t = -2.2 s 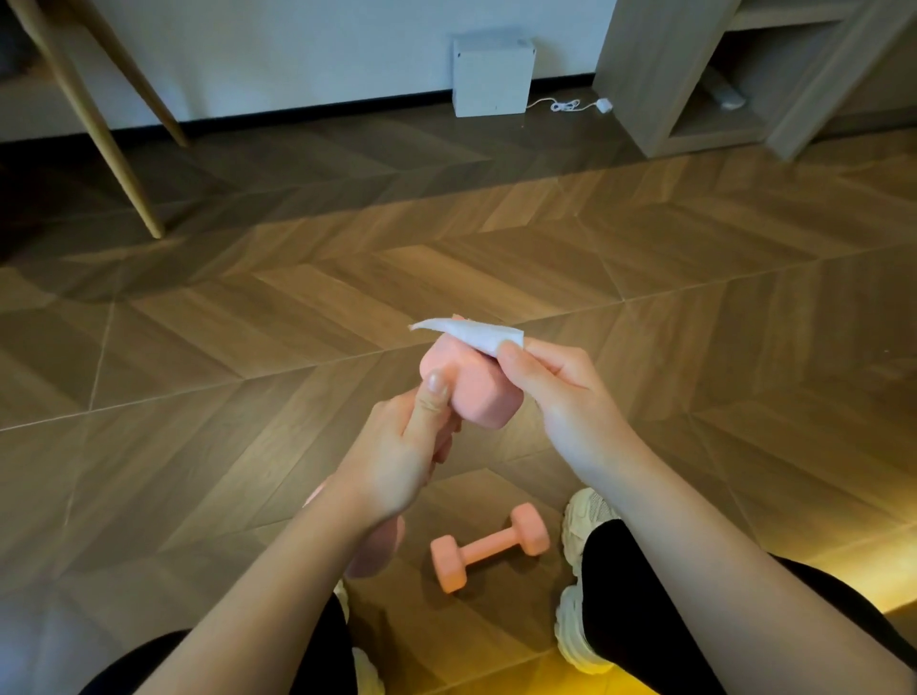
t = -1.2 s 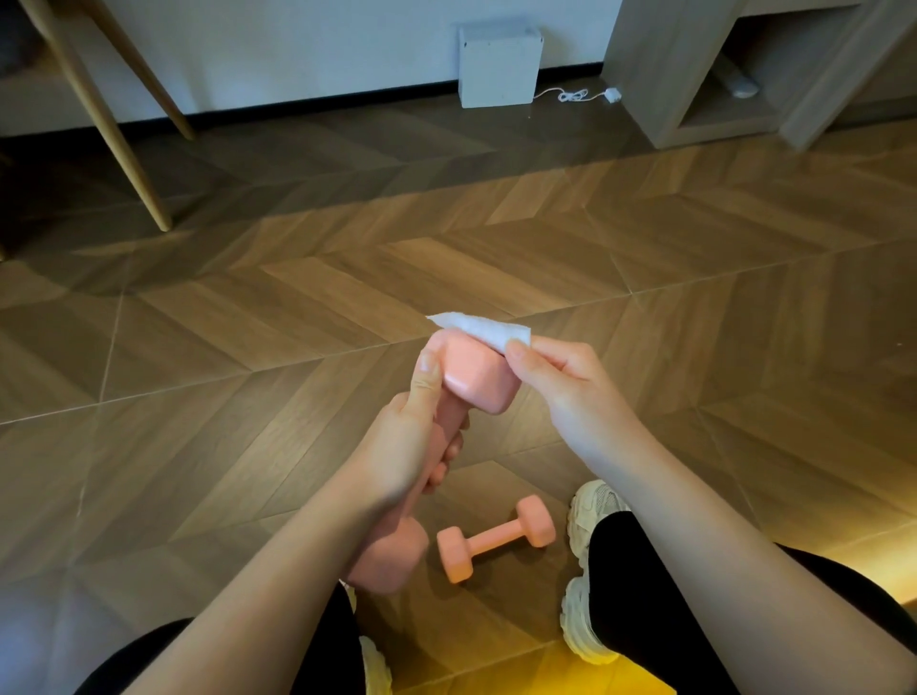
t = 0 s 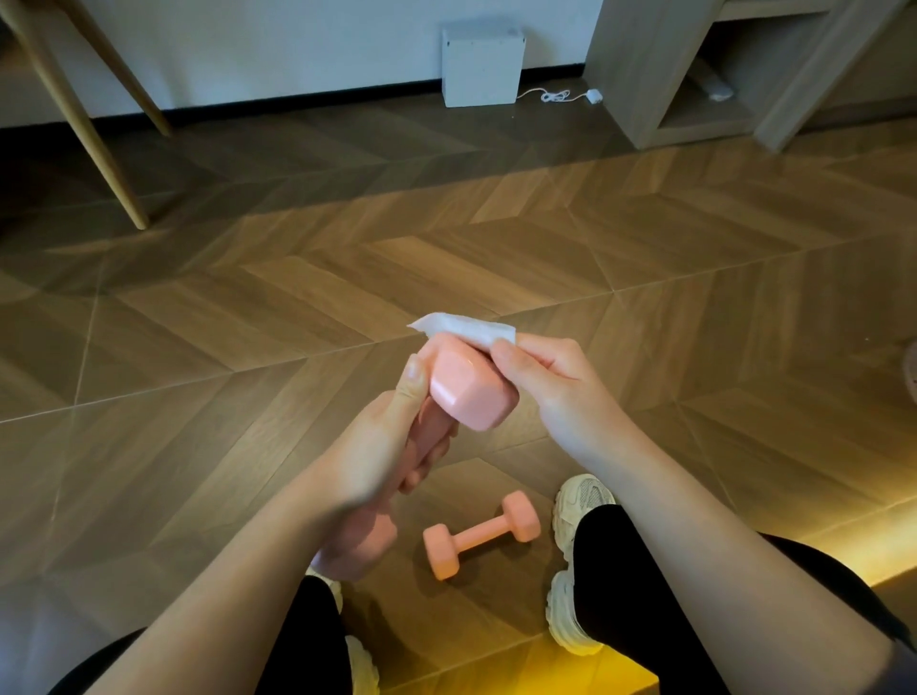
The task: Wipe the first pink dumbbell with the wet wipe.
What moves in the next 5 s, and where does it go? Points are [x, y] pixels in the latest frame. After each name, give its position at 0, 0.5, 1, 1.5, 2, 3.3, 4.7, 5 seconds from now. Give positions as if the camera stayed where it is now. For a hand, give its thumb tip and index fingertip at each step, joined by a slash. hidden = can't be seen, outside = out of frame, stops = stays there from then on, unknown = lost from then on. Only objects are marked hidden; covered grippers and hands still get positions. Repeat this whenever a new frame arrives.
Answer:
pink dumbbell: [418, 447] [422, 443] [414, 434] [413, 446] [404, 448] [333, 381] [336, 382] [345, 382]
white wet wipe: [468, 330] [480, 325] [489, 331] [480, 346] [475, 347] [449, 358] [428, 427] [438, 393]
left hand: [422, 348]/[457, 427] [427, 349]/[440, 433] [400, 335]/[448, 422] [397, 341]/[456, 416] [453, 372]/[439, 454] [329, 327]/[315, 357] [343, 325]/[328, 354] [348, 326]/[327, 357]
right hand: [506, 315]/[466, 338] [501, 328]/[456, 340] [510, 335]/[487, 360] [499, 359]/[488, 387] [472, 379]/[450, 369] [398, 435]/[413, 379] [414, 421]/[412, 374] [435, 371]/[415, 371]

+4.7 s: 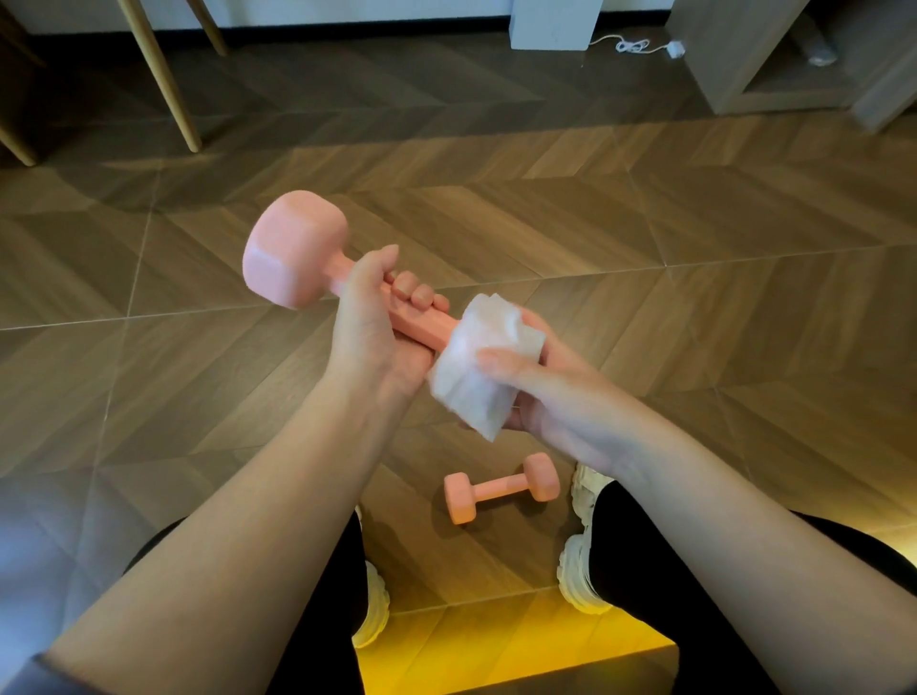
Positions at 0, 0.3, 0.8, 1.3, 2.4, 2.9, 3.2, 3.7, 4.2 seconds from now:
white wet wipe: [483, 364] [494, 333] [484, 359] [485, 359] [489, 362] [473, 382] [485, 365] [486, 361] [475, 373]
left hand: [406, 251]/[389, 278] [411, 253]/[389, 280] [398, 254]/[382, 284] [389, 255]/[370, 280] [398, 239]/[386, 266] [392, 260]/[377, 284] [393, 257]/[375, 281] [391, 248]/[374, 277] [385, 248]/[370, 275]
right hand: [473, 354]/[470, 311] [497, 308]/[471, 309] [479, 338]/[468, 315] [481, 346]/[466, 316] [480, 354]/[472, 318] [448, 386]/[463, 322] [483, 340]/[455, 353] [484, 332]/[467, 329] [463, 372]/[466, 319]

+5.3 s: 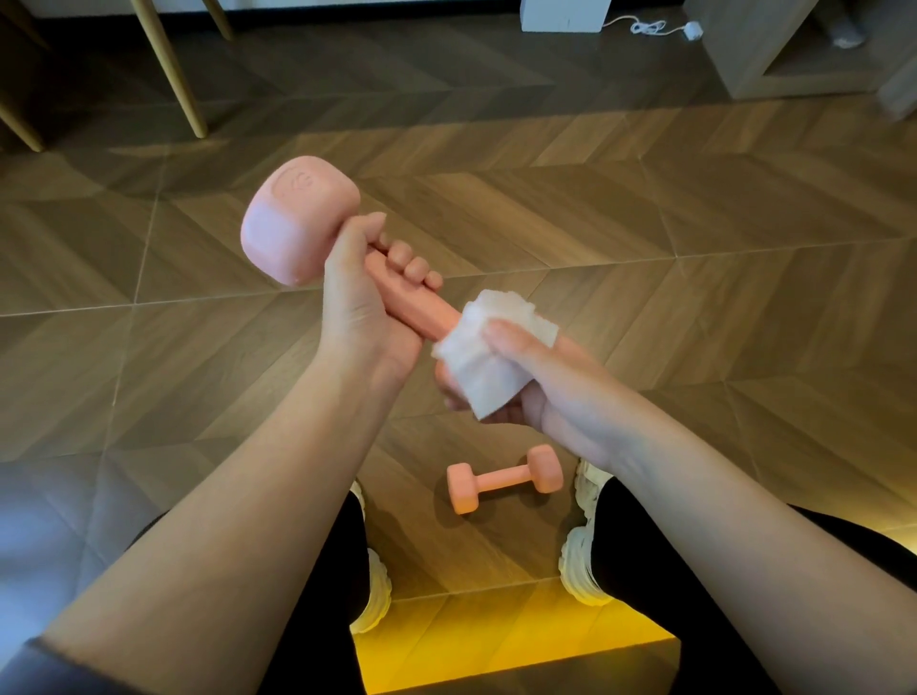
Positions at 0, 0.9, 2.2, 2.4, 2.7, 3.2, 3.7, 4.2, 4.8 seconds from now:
pink dumbbell: [397, 291] [397, 300] [397, 299] [404, 307] [393, 302] [394, 311] [418, 328] [426, 307] [423, 319]
white wet wipe: [491, 351] [484, 351] [480, 362] [488, 352] [489, 346] [466, 371] [467, 373] [486, 356] [461, 355]
left hand: [394, 220]/[381, 249] [391, 236]/[378, 262] [391, 229]/[378, 256] [394, 233]/[382, 262] [387, 230]/[374, 258] [400, 244]/[383, 264] [442, 265]/[420, 280] [451, 246]/[439, 256] [448, 256]/[434, 272]
right hand: [481, 325]/[464, 317] [479, 321]/[473, 306] [452, 369]/[463, 321] [471, 336]/[481, 316] [490, 316]/[475, 317] [499, 408]/[451, 348] [470, 446]/[454, 384] [482, 420]/[481, 360] [453, 439]/[453, 369]

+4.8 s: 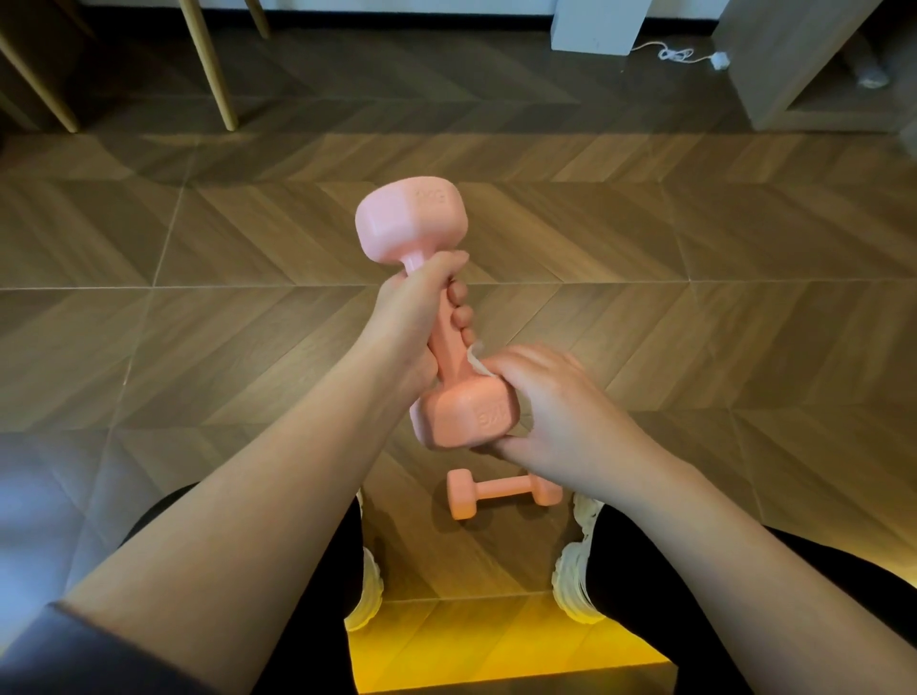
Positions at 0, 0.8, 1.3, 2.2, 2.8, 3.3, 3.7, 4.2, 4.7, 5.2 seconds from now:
pink dumbbell: [443, 322] [449, 321] [452, 305] [454, 316] [454, 313] [457, 310] [454, 309] [450, 313] [468, 358] [468, 363]
white wet wipe: [477, 360] [480, 357] [498, 346] [501, 354] [493, 354] [494, 348] [499, 344] [494, 368] [604, 276] [572, 280]
left hand: [472, 263]/[458, 277] [456, 256]/[458, 276] [473, 243]/[468, 270] [468, 262]/[463, 272] [466, 261]/[468, 271] [464, 255]/[482, 264] [454, 247]/[468, 265] [464, 217]/[474, 272] [523, 299]/[495, 337] [569, 370]/[529, 351]
right hand: [463, 441]/[468, 373] [460, 444]/[480, 376] [474, 428]/[502, 369] [486, 431]/[504, 368] [471, 431]/[492, 368] [475, 431]/[490, 368] [474, 428]/[500, 359] [485, 391]/[484, 384] [614, 290]/[596, 278] [581, 298]/[547, 270]

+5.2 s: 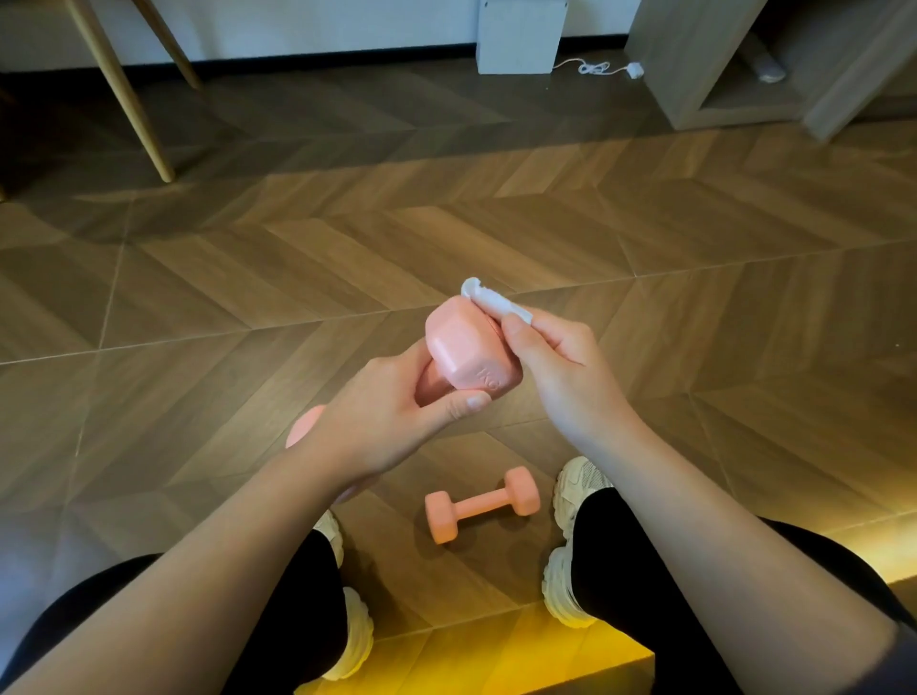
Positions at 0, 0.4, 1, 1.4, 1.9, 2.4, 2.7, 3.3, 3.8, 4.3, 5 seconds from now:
pink dumbbell: [404, 394] [405, 403] [406, 394] [401, 392] [407, 391] [403, 393] [411, 397] [401, 380] [415, 389] [377, 339] [357, 336]
white wet wipe: [494, 301] [477, 320] [495, 299] [484, 317] [497, 300] [493, 316] [500, 307] [510, 319] [468, 355] [426, 390] [455, 365]
left hand: [499, 388]/[463, 373] [479, 367]/[449, 382] [489, 397]/[464, 365] [471, 345]/[445, 365] [495, 399]/[467, 367] [469, 332]/[441, 366] [498, 401]/[471, 378] [484, 364]/[452, 356] [483, 407]/[440, 364] [366, 276]/[368, 301] [352, 276]/[335, 301]
right hand: [504, 317]/[471, 294] [493, 338]/[461, 309] [512, 319]/[477, 297] [501, 337]/[471, 304] [514, 317]/[474, 311] [508, 329]/[481, 339] [517, 318]/[477, 318] [514, 320]/[471, 315] [472, 367]/[473, 365] [458, 347]/[449, 344] [456, 340]/[421, 361]

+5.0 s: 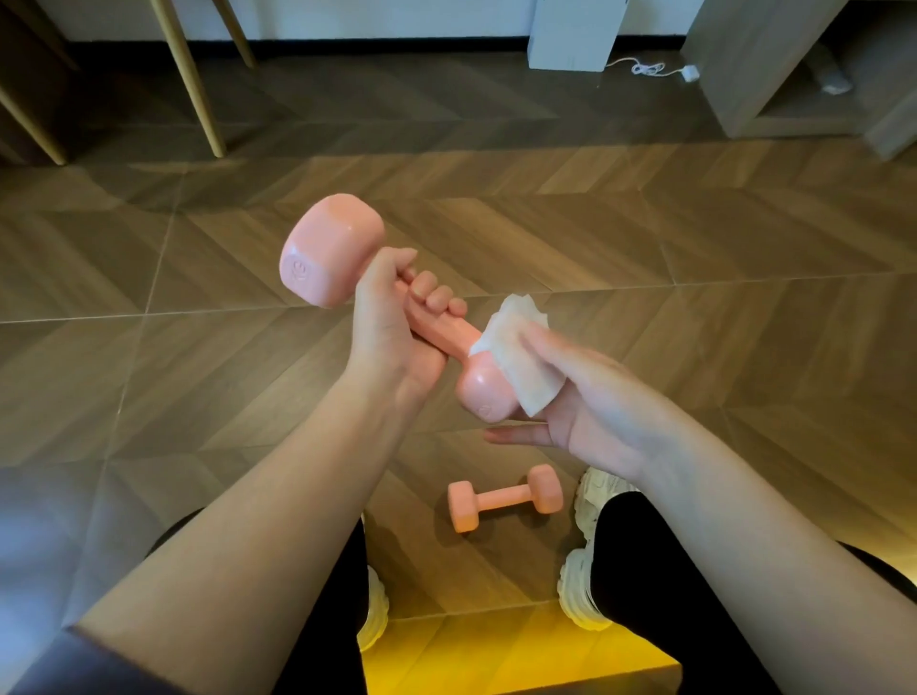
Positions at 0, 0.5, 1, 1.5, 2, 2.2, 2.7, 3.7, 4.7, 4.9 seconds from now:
white wet wipe: [517, 353] [493, 364] [498, 361] [510, 358] [502, 359] [491, 370] [509, 370] [516, 353] [501, 356] [498, 378]
left hand: [420, 257]/[405, 279] [397, 254]/[385, 280] [416, 263]/[402, 287] [418, 264]/[403, 284] [415, 255]/[404, 285] [406, 260]/[394, 286] [408, 267]/[393, 291] [422, 263]/[413, 287] [402, 262]/[393, 291] [401, 264]/[393, 294]
right hand: [524, 327]/[479, 346] [470, 370]/[483, 324] [486, 332]/[484, 336] [505, 320]/[487, 334] [490, 330]/[495, 317] [468, 383]/[489, 315] [500, 370]/[478, 340] [516, 326]/[495, 326] [503, 328]/[486, 328] [477, 377]/[485, 341]

